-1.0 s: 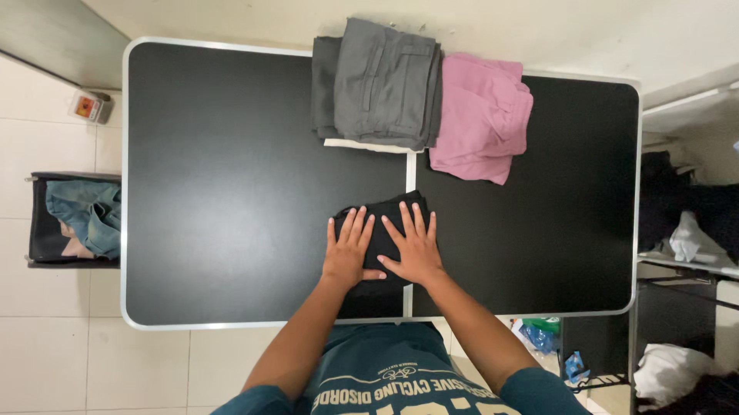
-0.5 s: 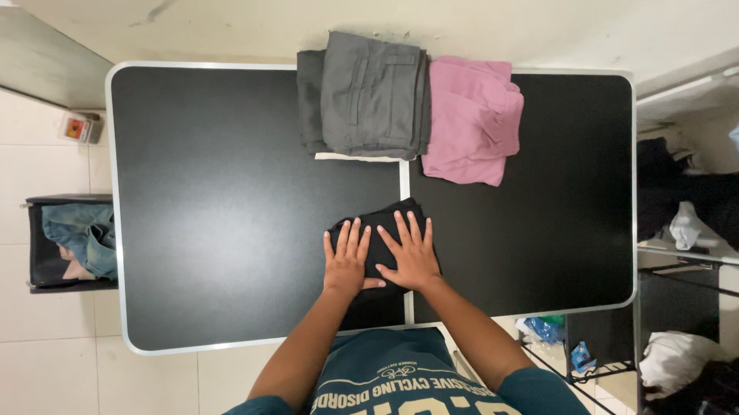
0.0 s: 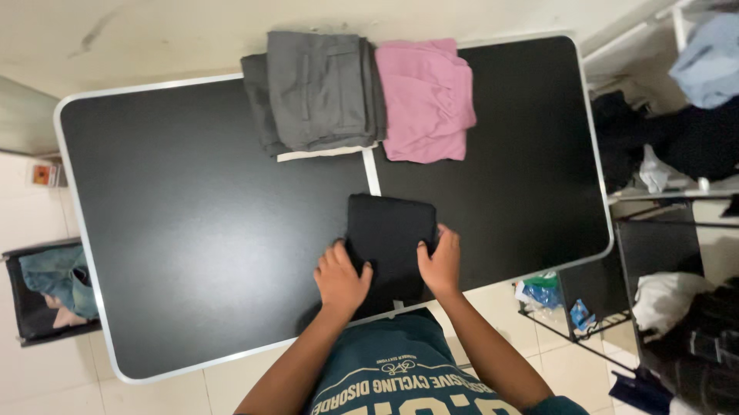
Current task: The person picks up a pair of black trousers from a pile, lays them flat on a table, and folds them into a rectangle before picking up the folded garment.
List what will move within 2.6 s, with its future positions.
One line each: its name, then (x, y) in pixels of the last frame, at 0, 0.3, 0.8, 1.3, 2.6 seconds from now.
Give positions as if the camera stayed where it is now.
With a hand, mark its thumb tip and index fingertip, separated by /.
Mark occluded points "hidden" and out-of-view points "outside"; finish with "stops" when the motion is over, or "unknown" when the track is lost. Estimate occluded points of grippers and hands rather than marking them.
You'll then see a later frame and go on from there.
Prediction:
folded black trousers: (389, 248) (389, 251) (415, 271) (503, 274) (550, 268)
left hand: (369, 267)/(341, 242) (373, 251)/(344, 239) (400, 266)/(395, 250) (493, 267)/(483, 258) (546, 256)/(536, 240)
right hand: (422, 244)/(441, 226) (411, 261)/(432, 249) (438, 273)/(430, 264) (539, 283)/(516, 265) (569, 282)/(559, 268)

